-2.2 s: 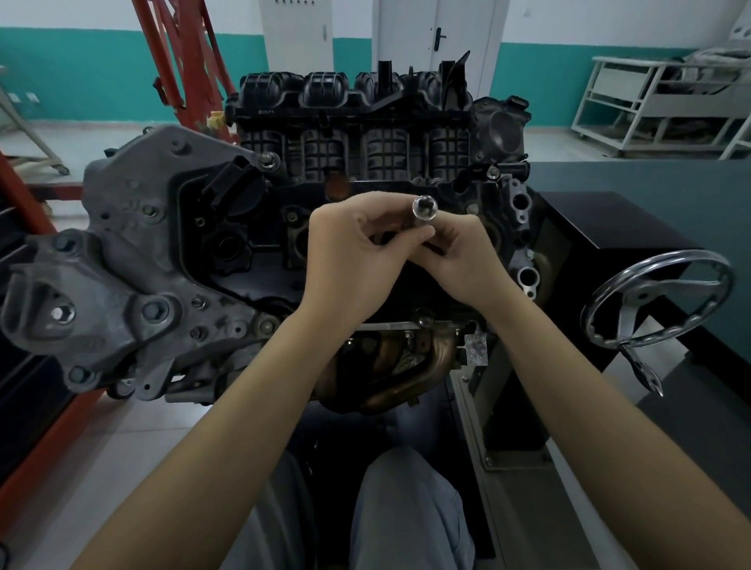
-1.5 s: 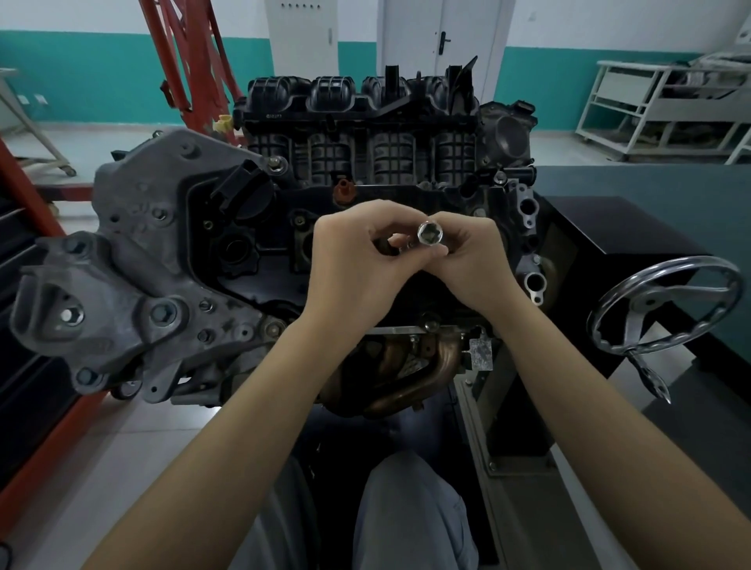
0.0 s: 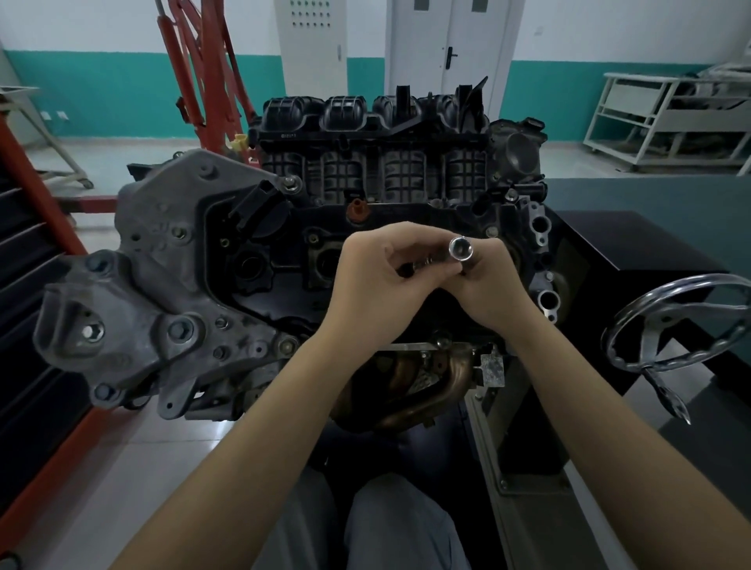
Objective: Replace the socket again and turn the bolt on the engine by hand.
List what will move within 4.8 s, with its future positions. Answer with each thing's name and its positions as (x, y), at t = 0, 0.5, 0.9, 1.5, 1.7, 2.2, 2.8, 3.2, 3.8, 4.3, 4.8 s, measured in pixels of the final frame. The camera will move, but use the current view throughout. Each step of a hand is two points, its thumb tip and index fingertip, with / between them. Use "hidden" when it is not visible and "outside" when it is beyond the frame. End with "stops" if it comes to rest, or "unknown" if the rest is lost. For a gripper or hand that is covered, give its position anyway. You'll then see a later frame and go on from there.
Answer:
chrome socket with extension bar: (458, 250) (466, 253) (455, 254) (462, 255) (462, 250) (450, 247) (441, 242) (440, 247) (449, 250) stops
left hand: (451, 268)/(459, 236) (461, 270)/(473, 240) (453, 270)/(466, 240) (468, 265)/(465, 238) (456, 266)/(467, 234) (453, 264)/(461, 229) (449, 256)/(453, 225) (444, 259)/(452, 229) (453, 266)/(469, 237) (455, 265)/(460, 232) (460, 265)/(461, 233)
right hand: (418, 266)/(411, 239) (424, 268)/(412, 246) (421, 267)/(413, 250) (420, 270)/(411, 248) (423, 269)/(415, 248) (414, 268)/(411, 253) (413, 265)/(408, 237) (412, 268)/(410, 243) (420, 268)/(414, 250) (414, 267)/(409, 254) (412, 266)/(407, 248)

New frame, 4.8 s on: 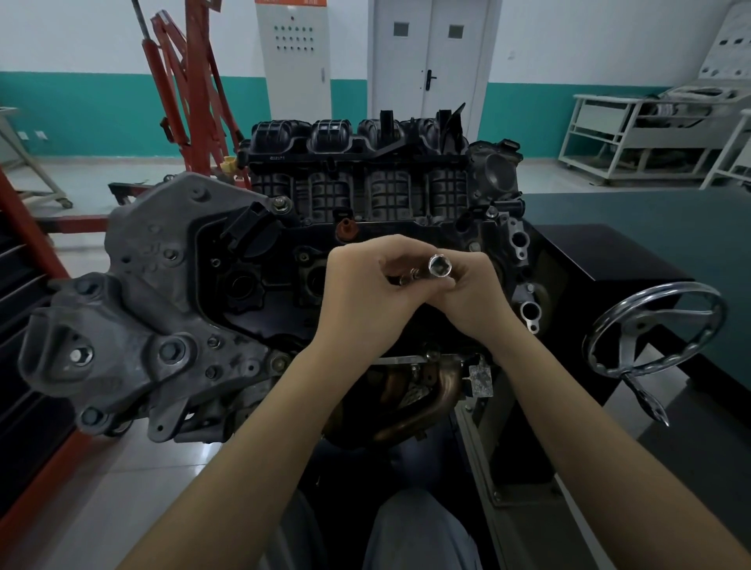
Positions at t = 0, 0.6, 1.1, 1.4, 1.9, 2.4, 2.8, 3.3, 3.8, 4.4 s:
chrome socket with extension bar: (438, 268) (433, 266) (437, 271) (431, 270) (435, 270) (432, 271) (435, 271) (424, 270) (426, 276) (422, 269)
left hand: (446, 280)/(446, 250) (434, 282)/(451, 251) (440, 286)/(441, 256) (434, 284)/(445, 258) (442, 285)/(444, 254) (441, 282)/(441, 256) (439, 281)/(447, 252) (430, 283)/(440, 259) (430, 291)/(440, 265) (431, 281)/(437, 256)

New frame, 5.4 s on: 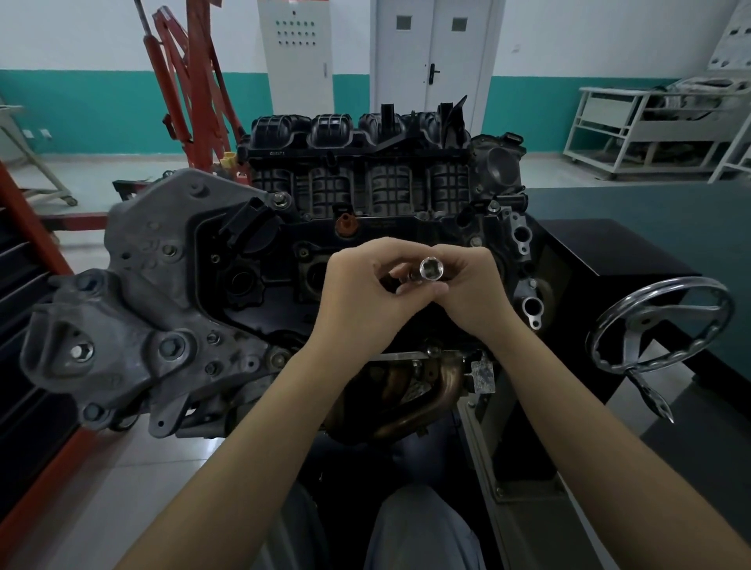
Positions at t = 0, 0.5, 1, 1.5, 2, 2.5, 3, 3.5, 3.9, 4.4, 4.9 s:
chrome socket with extension bar: (429, 270) (427, 264) (432, 262) (432, 264) (441, 268) (429, 265) (435, 266) (436, 269) (445, 267) (436, 258) (429, 258)
left hand: (440, 286)/(438, 257) (437, 275)/(439, 250) (434, 277)/(444, 248) (434, 280)/(443, 252) (446, 285)/(445, 255) (440, 276)/(440, 247) (436, 278)/(446, 250) (446, 285)/(446, 254) (449, 282)/(450, 253) (445, 271)/(443, 246) (432, 274)/(444, 242)
right hand: (403, 284)/(399, 265) (403, 281)/(401, 255) (399, 276)/(385, 261) (401, 277)/(390, 258) (400, 283)/(393, 263) (406, 277)/(398, 255) (401, 280)/(395, 253) (402, 282)/(397, 263) (402, 284)/(397, 262) (403, 276)/(399, 249) (402, 277)/(398, 250)

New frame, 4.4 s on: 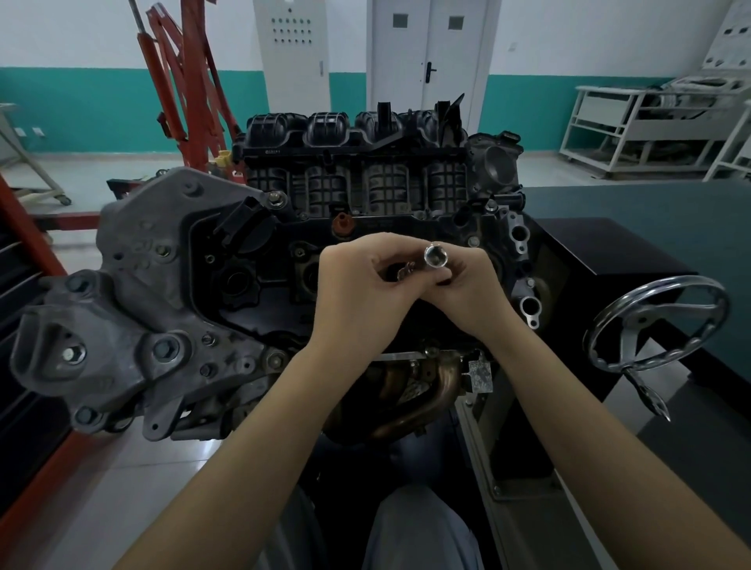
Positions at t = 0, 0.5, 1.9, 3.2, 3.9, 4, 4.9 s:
right hand: (401, 276)/(396, 249) (400, 276)/(395, 249) (400, 277)/(397, 255) (402, 278)/(393, 274) (398, 278)/(388, 262) (402, 279)/(391, 274) (405, 278)/(396, 265)

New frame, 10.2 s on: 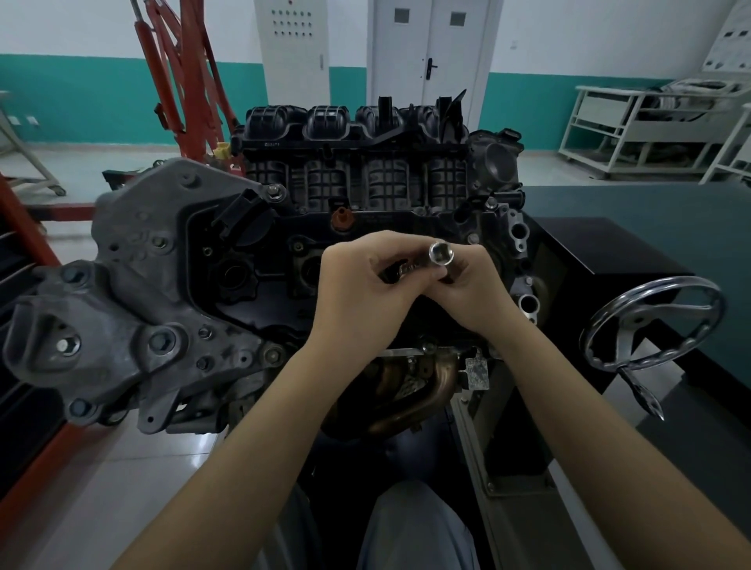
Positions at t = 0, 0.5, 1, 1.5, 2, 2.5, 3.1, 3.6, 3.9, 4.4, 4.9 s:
chrome socket with extension bar: (439, 255) (437, 257) (441, 267) (428, 271) (434, 252) stops
left hand: (440, 270)/(446, 240) (437, 275)/(450, 245) (446, 281)/(450, 246) (443, 287)/(444, 259) (432, 272)/(442, 240) (440, 275)/(447, 242) (444, 274)/(444, 247) (431, 271)/(440, 246) (444, 272)/(445, 243) (441, 268)/(451, 241) (437, 268)/(448, 236)

